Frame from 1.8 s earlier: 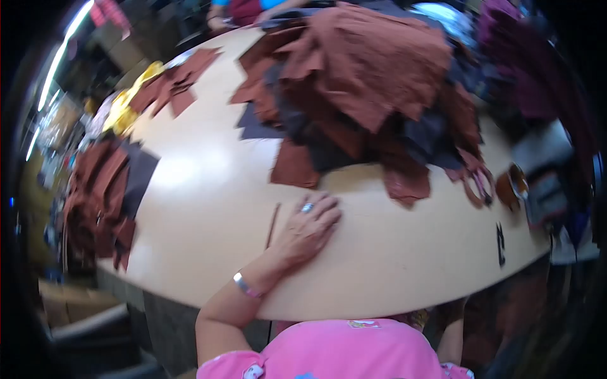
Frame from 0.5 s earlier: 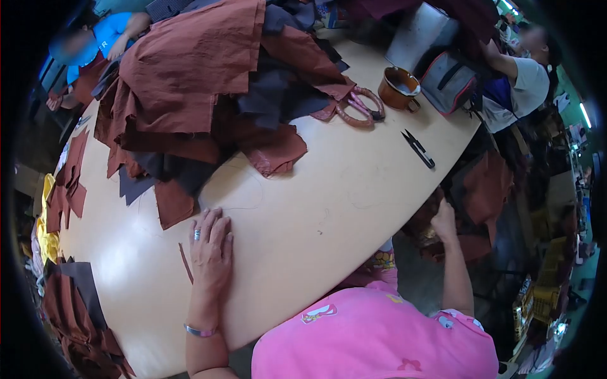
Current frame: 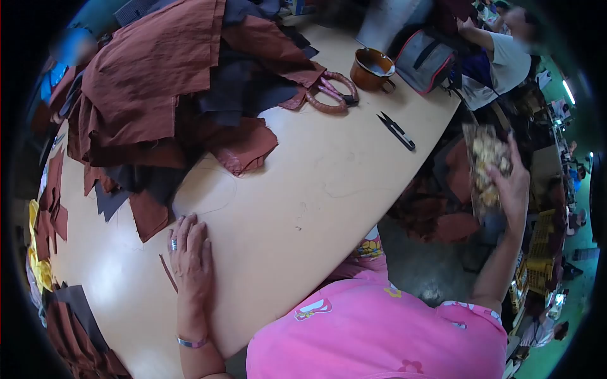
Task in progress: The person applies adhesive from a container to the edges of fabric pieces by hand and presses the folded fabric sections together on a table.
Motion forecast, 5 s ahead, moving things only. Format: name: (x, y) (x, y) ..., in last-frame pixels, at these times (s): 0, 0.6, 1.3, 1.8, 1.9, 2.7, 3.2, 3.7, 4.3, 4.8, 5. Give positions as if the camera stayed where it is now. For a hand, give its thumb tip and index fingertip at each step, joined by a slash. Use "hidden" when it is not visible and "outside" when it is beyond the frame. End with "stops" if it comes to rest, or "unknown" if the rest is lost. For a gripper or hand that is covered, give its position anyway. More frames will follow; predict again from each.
clear bag of yellow snacks: (487, 169) (369, 56) (380, 58) stops
left hand: (204, 242)/(201, 225) (205, 243)/(201, 225) (198, 239)/(189, 219) (207, 241)/(196, 221) (205, 242)/(196, 221) (222, 245)/(195, 213) (388, 252)/(386, 206) (215, 275)/(210, 279) (204, 287)/(179, 251) (210, 292)/(186, 256) (210, 294)/(186, 259)
right hand: (491, 168)/(508, 135) (359, 59)/(375, 21) (310, 174)/(306, 130) (324, 153)/(326, 112) (322, 154)/(327, 113) (270, 222)/(260, 177) (431, 203)/(425, 171) (260, 257)/(240, 213) (251, 220)/(243, 172) (249, 231)/(239, 184) (249, 232)/(240, 185)

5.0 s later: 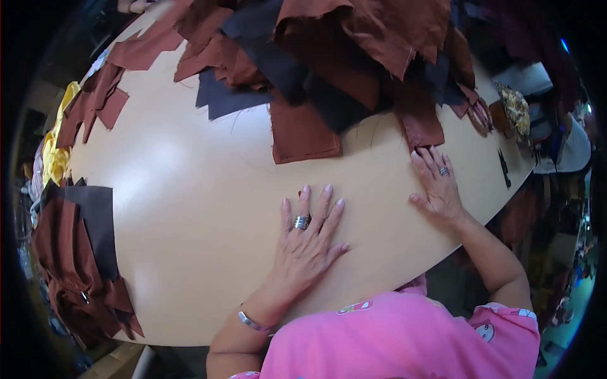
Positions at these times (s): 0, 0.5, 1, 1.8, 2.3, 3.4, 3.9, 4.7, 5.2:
left hand: (346, 249)/(339, 202) (310, 212)/(286, 173) (484, 266)/(490, 239) (382, 201)/(369, 159) (382, 213)/(373, 169) (358, 198)/(341, 158) (324, 215)/(312, 175) (316, 221)/(312, 186) (439, 283)/(455, 274)
right hand: (408, 198)/(414, 154) (489, 216)/(504, 203) (497, 167)/(511, 131) (435, 174)/(447, 133) (458, 176)/(470, 138) (457, 186)/(472, 151) (455, 223)/(472, 189) (468, 178)/(484, 155) (488, 187)/(504, 168)

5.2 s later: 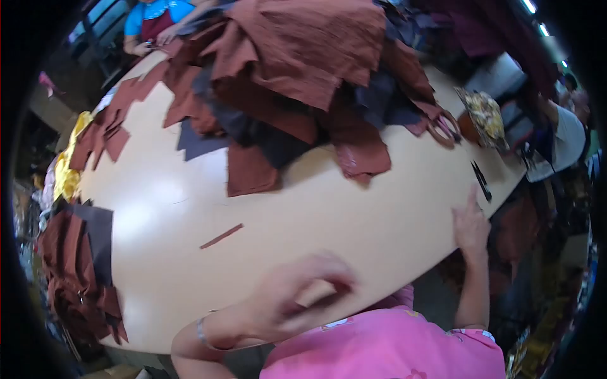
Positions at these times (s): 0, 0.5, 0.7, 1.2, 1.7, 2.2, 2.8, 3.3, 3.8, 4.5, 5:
brown garment piece with dark lining: (299, 49) (299, 49) (299, 49) (299, 49) (299, 49) (296, 31) (303, 48) (248, 109) (240, 282) (252, 276) (218, 247)
loose orange thread: hidden hidden hidden hidden hidden hidden hidden hidden (293, 225) (301, 248) hidden
left hand: (337, 299)/(351, 289) outside (350, 304)/(363, 269) (150, 240)/(135, 229) (145, 320)/(139, 317) (148, 318)/(146, 314) (216, 278)/(213, 271) (188, 260)/(172, 226) (156, 283)/(146, 256) (175, 256)/(164, 231) (247, 199)/(244, 173)
right hand: (457, 203)/(474, 178) (419, 183)/(426, 152) (433, 195)/(447, 165) (432, 192)/(429, 168) (311, 90)/(289, 40) (298, 21)/outside (318, 32)/(293, 8) (177, 186)/(160, 186) (331, 141)/(322, 98) (327, 160)/(305, 130) (348, 129)/(255, 177)

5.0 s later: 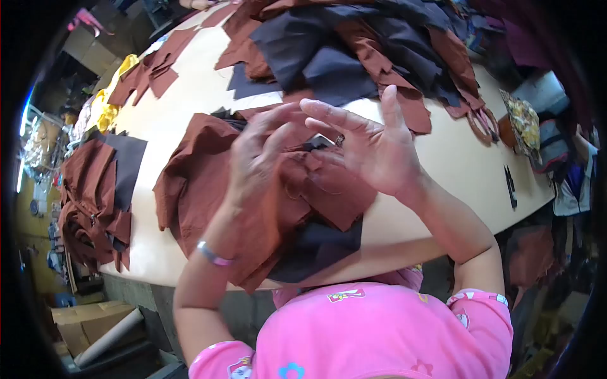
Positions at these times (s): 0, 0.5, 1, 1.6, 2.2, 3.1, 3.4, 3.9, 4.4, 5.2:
left hand: (290, 127)/(291, 106) (248, 72)/(297, 87) (274, 64)/(312, 81) (274, 69)/(310, 69) (273, 78)/(299, 84) (286, 80)/(297, 85) (275, 83)/(289, 88) (271, 82)/(286, 90) (284, 82)/(304, 91) (263, 79)/(288, 81)
right hand: (394, 82)/(303, 107) (359, 121)/(277, 83) (326, 140)/(298, 84) (295, 159)/(287, 86) (356, 100)/(297, 87) (303, 144)/(297, 90) (301, 153)/(288, 91) (350, 85)/(292, 100) (358, 85)/(302, 76) (332, 96)/(326, 73)

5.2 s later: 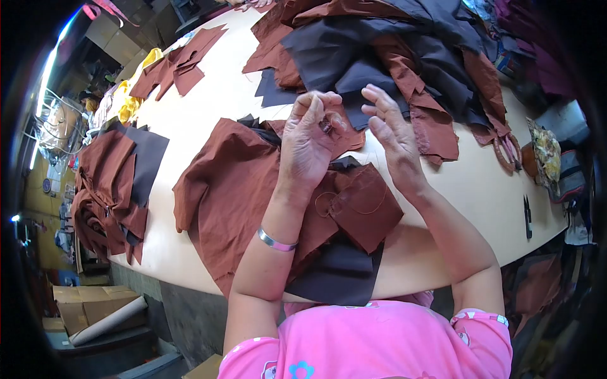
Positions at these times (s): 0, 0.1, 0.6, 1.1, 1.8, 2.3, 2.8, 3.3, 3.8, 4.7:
black thread snips: (527, 217) (527, 217) (527, 217) (527, 217) (527, 217) (527, 217) (527, 217) (527, 217) (527, 217) (393, 244)
brown garment piece with dark lining: (256, 197) (256, 197) (256, 197) (256, 197) (256, 197) (256, 197) (256, 197) (281, 211) (274, 207) (274, 207)
loose orange thread: (327, 203) (327, 203) (327, 203) (327, 203) (327, 203) (327, 203) (376, 206) (427, 210) (430, 263) (430, 263)
left hand: (299, 95)/(325, 101) (307, 96)/(325, 105) (315, 97)/(342, 104) (349, 117)/(354, 122) (220, 146)/(234, 169) (213, 212)/(223, 221) (226, 220)/(229, 214) (225, 218)/(229, 210) (208, 203)/(210, 196) (190, 295)/(169, 284)
right hand: (369, 120)/(363, 93) (364, 124)/(357, 101) (360, 130)/(354, 114) (353, 140)/(352, 119) (353, 139)/(352, 123) (355, 137)/(351, 119) (320, 222)/(293, 206) (452, 209)/(445, 164) (509, 218)/(514, 197) (405, 248)/(386, 228)

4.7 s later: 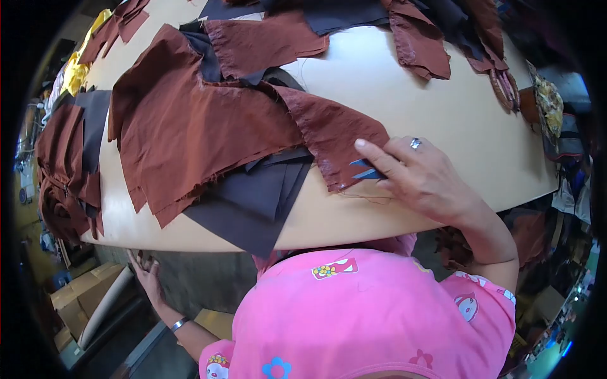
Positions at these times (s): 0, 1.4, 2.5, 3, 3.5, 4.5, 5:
black thread snips: (372, 170) (478, 120) (488, 128) stops
brown garment piece with dark lining: (204, 133) (204, 133) (204, 133) (177, 131) (177, 128) (169, 112) (130, 23)
left hand: (152, 257)/(132, 250) (114, 268)/(123, 267) (197, 163)/(190, 162) (195, 170)/(197, 151) (217, 154)/(188, 153) (131, 56)/(138, 72) (111, 92)/(111, 51)
right hand: (388, 177)/(362, 148) (473, 141)/(476, 111) (410, 189)/(419, 141) (395, 83)/(360, 25) (283, 176)/(270, 165) (185, 198)/(181, 174) (170, 32)/(170, 30)

